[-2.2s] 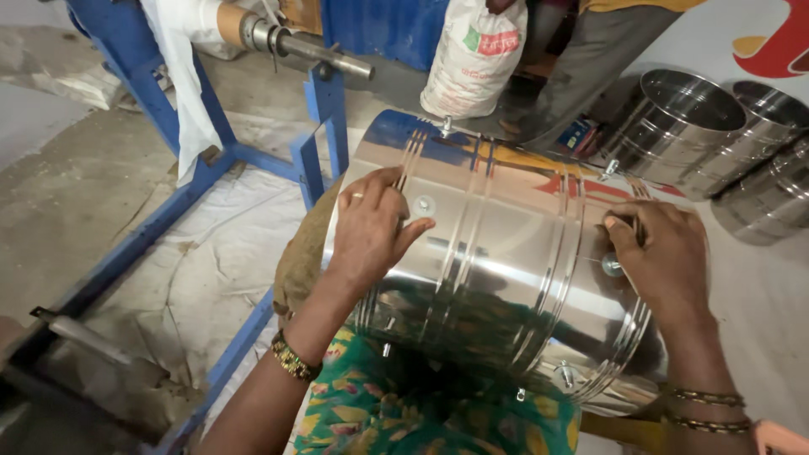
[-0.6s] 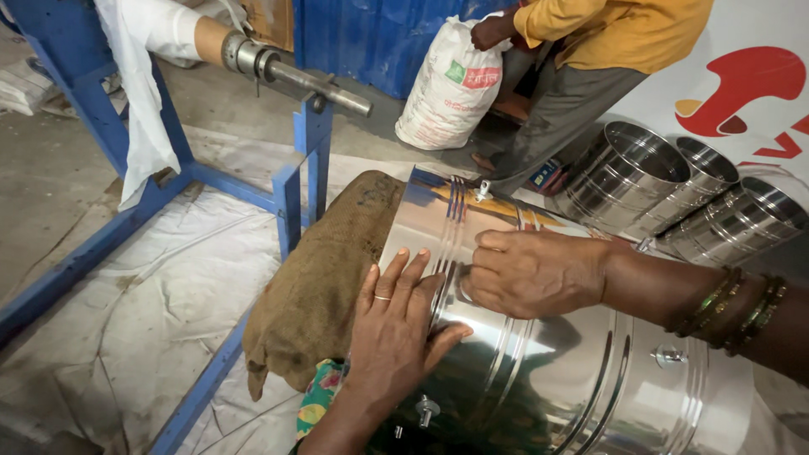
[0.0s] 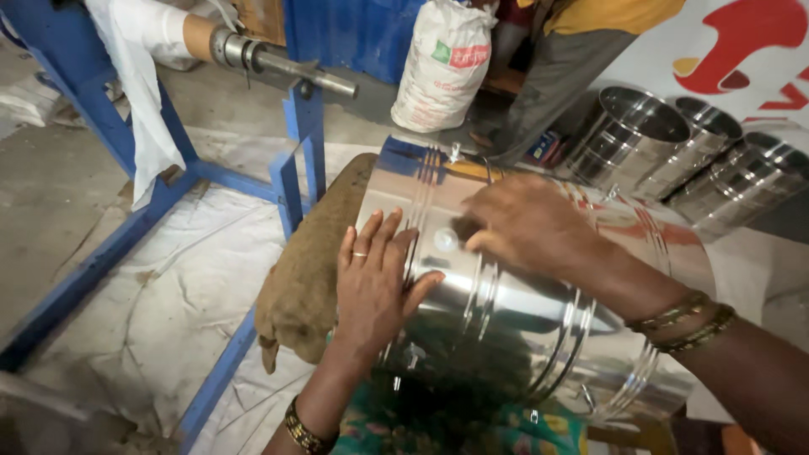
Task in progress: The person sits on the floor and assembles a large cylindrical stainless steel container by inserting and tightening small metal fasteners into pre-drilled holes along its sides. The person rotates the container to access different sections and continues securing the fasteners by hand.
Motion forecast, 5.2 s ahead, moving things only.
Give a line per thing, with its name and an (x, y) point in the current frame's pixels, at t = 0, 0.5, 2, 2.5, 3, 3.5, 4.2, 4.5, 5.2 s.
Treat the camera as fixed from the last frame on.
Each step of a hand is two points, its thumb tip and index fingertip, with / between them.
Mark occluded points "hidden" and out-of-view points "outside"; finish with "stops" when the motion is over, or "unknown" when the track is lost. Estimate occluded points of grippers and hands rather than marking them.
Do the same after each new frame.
ribbed stainless steel drum shell with fasteners: (531, 278) (526, 286) (536, 277) (528, 284) (542, 278) (543, 281) (551, 280) (549, 272) (534, 264)
left hand: (439, 275)/(409, 230) (421, 161)/(387, 139) (363, 274)/(359, 275) (448, 261)/(428, 251) (464, 233)/(441, 241) (453, 233)/(444, 232) (464, 243)/(459, 225) (464, 239)/(457, 223) (459, 241)/(452, 226)
right hand: (480, 245)/(476, 207) (676, 232)/(691, 229) (707, 364)/(699, 350) (705, 369)/(692, 360) (698, 372)/(683, 364) (694, 383)/(678, 372) (708, 328)/(736, 310) (638, 298)/(644, 279) (627, 292)/(633, 287)

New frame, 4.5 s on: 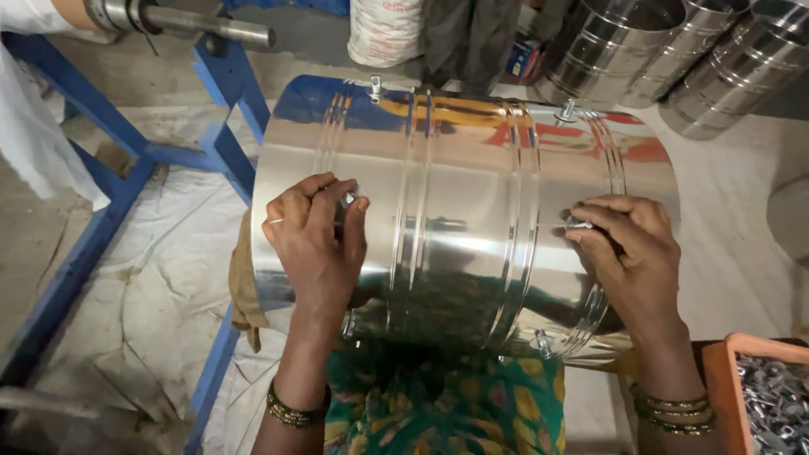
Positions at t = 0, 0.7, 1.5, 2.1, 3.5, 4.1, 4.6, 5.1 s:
ribbed stainless steel drum shell with fasteners: (465, 221) (451, 213) (455, 213) (453, 221) (454, 230) (448, 232) (459, 229) (459, 232)
left hand: (363, 201)/(350, 185) (360, 204)/(347, 188) (356, 211)/(346, 192) (356, 213)/(346, 190) (318, 220)/(287, 189) (315, 222)/(285, 192) stops
right hand: (570, 232)/(576, 210) (561, 227)/(568, 219) (568, 235)/(576, 229) (576, 234)/(577, 214) (404, 239)/(407, 203) (359, 216)/(339, 196) (358, 215)/(339, 198) (353, 222)/(341, 199)

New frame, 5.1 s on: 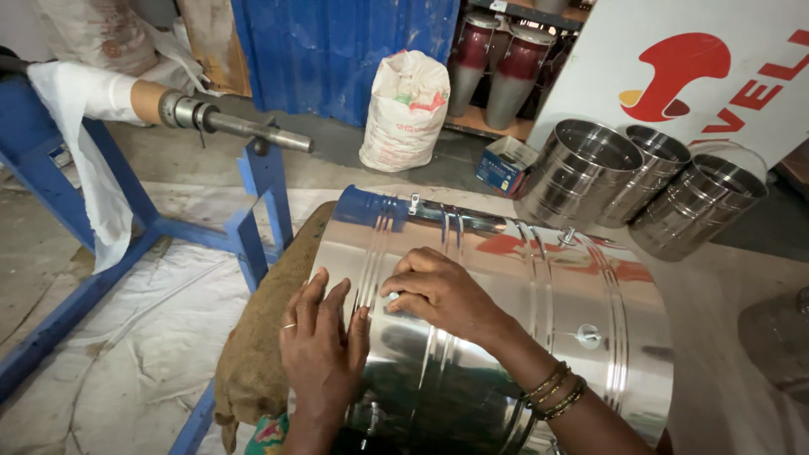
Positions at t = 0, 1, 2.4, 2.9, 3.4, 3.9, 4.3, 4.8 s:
ribbed stainless steel drum shell with fasteners: (487, 329) (482, 319) (462, 294) (472, 320) (481, 331) (474, 324) (462, 330) (476, 334)
left hand: (361, 311)/(343, 283) (361, 314)/(343, 288) (357, 315)/(344, 293) (352, 304)/(299, 274) (356, 307)/(303, 277) (351, 305)/(307, 276) (346, 309)/(305, 281) (330, 319)/(311, 343)
right hand: (392, 312)/(384, 290) (388, 310)/(385, 295) (394, 304)/(383, 287) (397, 306)/(385, 294) (414, 301)/(394, 293) (421, 268)/(402, 264) (428, 297)/(397, 291) (390, 309)/(408, 309)

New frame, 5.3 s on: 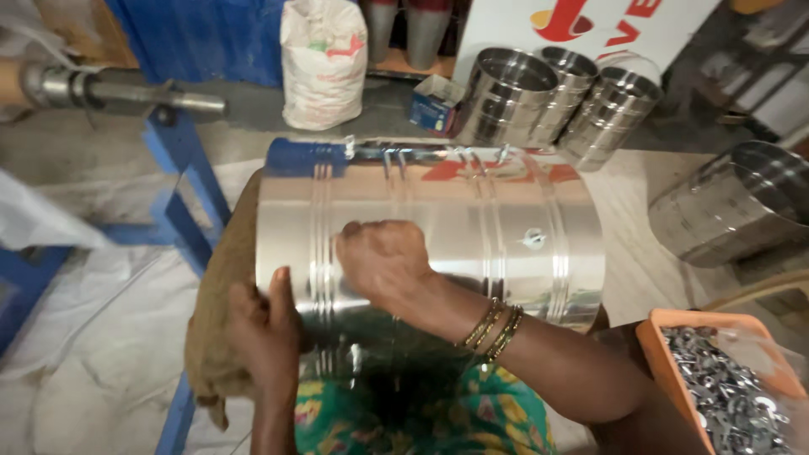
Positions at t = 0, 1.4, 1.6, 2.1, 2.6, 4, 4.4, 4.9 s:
left hand: (282, 273)/(270, 300) (287, 282)/(280, 305) (285, 282)/(279, 304) (285, 284)/(278, 302) (286, 285)/(278, 302) (273, 298)/(266, 306) (272, 370)/(271, 371) (283, 380)/(260, 367)
right hand: (343, 248)/(356, 254) (362, 254)/(345, 240) (362, 248)/(345, 238) (357, 255)/(347, 238) (359, 263)/(345, 232) (559, 154)/(571, 149) (601, 220)/(605, 207) (604, 273)/(592, 269)

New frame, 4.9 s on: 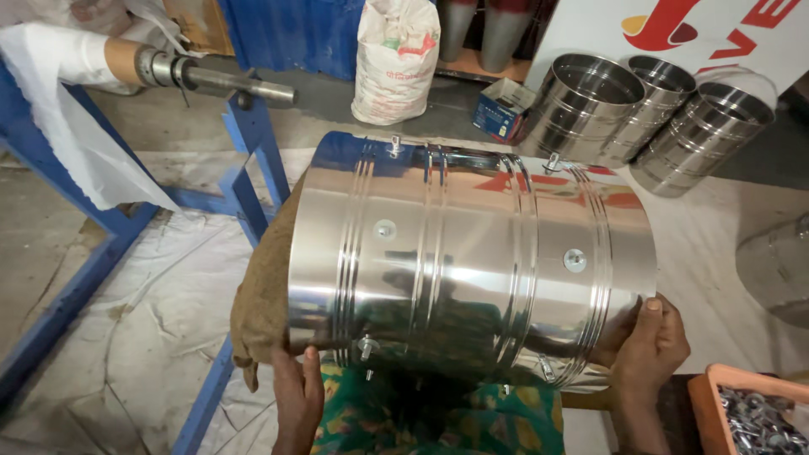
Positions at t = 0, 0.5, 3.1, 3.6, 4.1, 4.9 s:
ribbed stainless steel drum shell with fasteners: (470, 263) (477, 249) (420, 216) (410, 211) (475, 237) (478, 251)
left hand: (310, 344)/(293, 329) (420, 192)/(387, 148) (404, 239)/(402, 224) (402, 237)/(393, 227) (395, 224)/(389, 214) (405, 219)/(390, 214)

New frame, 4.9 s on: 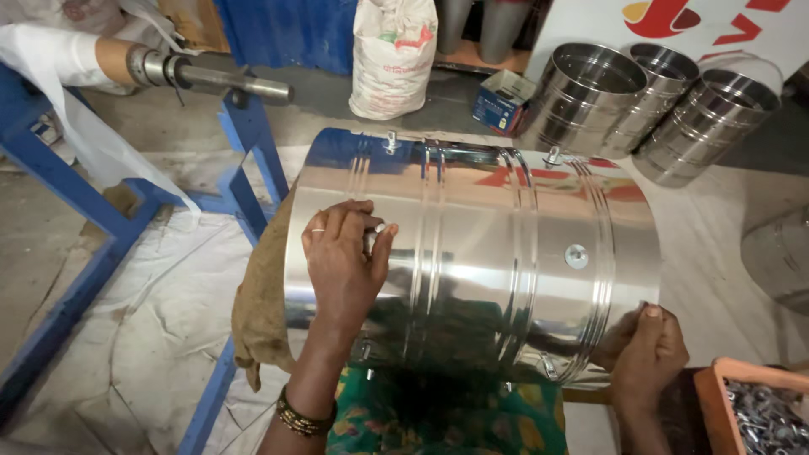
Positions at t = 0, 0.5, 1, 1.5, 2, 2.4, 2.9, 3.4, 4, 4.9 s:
left hand: (392, 229)/(377, 224) (394, 233)/(380, 230) (393, 232)/(379, 227) (380, 225)/(372, 229) (334, 156)/(309, 175) (326, 193)/(296, 191) (312, 286)/(301, 294) (352, 263)/(325, 234) (383, 243)/(382, 226) (395, 238)/(374, 245)
right hand: (654, 310)/(632, 318) (594, 271)/(597, 236) (575, 269)/(573, 254) (585, 257)/(576, 237) (609, 182)/(630, 190) (634, 214)/(642, 209) (653, 304)/(661, 287) (626, 273)/(657, 234) (578, 256)/(568, 241) (572, 253)/(572, 242)

